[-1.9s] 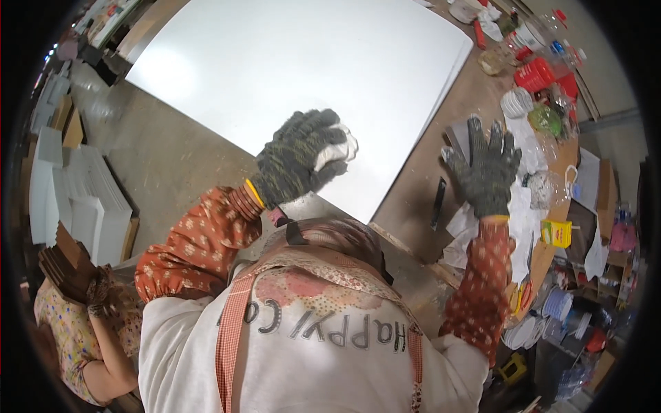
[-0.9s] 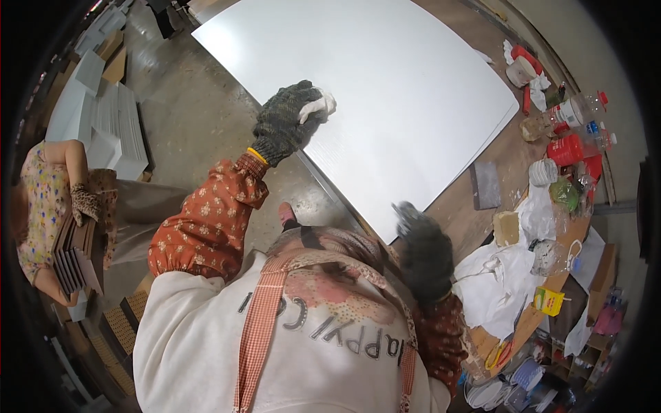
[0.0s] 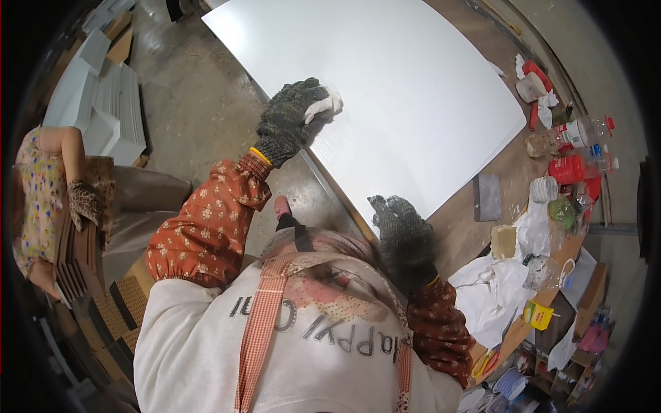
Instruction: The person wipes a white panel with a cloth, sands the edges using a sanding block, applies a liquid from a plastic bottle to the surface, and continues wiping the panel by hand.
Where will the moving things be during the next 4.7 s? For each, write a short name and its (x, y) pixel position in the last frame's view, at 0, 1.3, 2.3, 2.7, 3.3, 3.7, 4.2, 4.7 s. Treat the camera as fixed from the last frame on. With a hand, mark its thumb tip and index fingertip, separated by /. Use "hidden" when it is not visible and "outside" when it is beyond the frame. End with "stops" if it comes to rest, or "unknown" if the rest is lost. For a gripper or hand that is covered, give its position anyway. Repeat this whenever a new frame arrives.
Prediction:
white wiping cloth: (324, 105) (254, 117) (253, 183) (252, 181) (251, 170) (250, 168) (219, 113) (199, 70)
thin dark scraper blade: (373, 202) (451, 230) (321, 120) (308, 106) (311, 109) (312, 117) (335, 50) (360, 56)
left hand: (323, 116)/(328, 94) (270, 127)/(278, 118) (254, 193)/(257, 179) (255, 190)/(256, 174) (252, 180)/(255, 165) (252, 175)/(257, 161) (340, 195)/(348, 180) (216, 65)/(217, 64)
right hand: (380, 222)/(379, 201) (453, 240)/(455, 230) (327, 131)/(319, 119) (317, 119)/(308, 108) (322, 124)/(310, 111) (321, 127)/(310, 115) (337, 63)/(334, 53) (364, 67)/(363, 56)

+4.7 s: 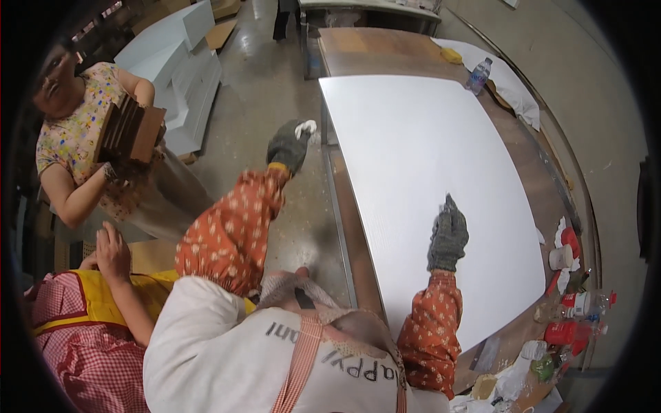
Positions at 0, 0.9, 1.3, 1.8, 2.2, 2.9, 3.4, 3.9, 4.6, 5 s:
white wiping cloth: (306, 128) (359, 232) (351, 229) (339, 238) (349, 233) (303, 138) (244, 240) (240, 245) (251, 225) (269, 205)
thin dark scraper blade: (448, 199) (447, 201) (441, 200) (433, 207) (438, 202) (439, 206) (356, 148) (346, 122) (349, 135) (357, 138)
left hand: (325, 135)/(324, 133) (388, 263)/(403, 253) (381, 274)/(394, 254) (373, 278)/(385, 262) (384, 272)/(395, 255) (300, 141)/(297, 144) (248, 235)/(246, 241) (241, 239)/(239, 237) (253, 215)/(253, 219) (272, 199)/(272, 202)
right hand: (446, 209)/(450, 198) (444, 211)/(445, 198) (438, 210)/(442, 198) (431, 216)/(433, 204) (436, 212)/(438, 201) (436, 215)/(438, 204) (358, 156)/(356, 148) (345, 133)/(344, 126) (352, 147)/(349, 135) (361, 152)/(358, 139)

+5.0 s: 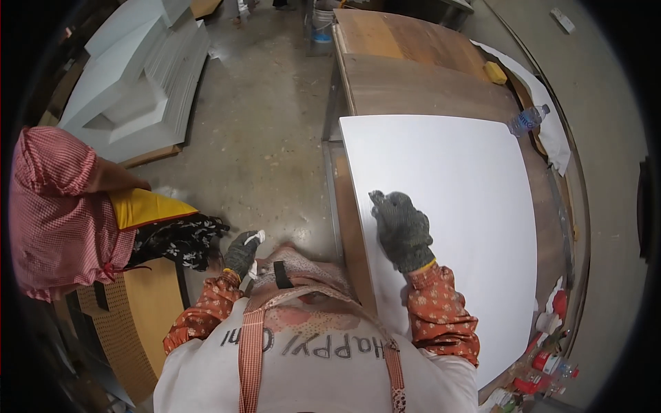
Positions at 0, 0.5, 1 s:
thin dark scraper blade: (375, 196) (378, 258) (338, 189)
right hand: (378, 216)/(376, 198) (379, 275)/(380, 257) (342, 211)/(341, 194)

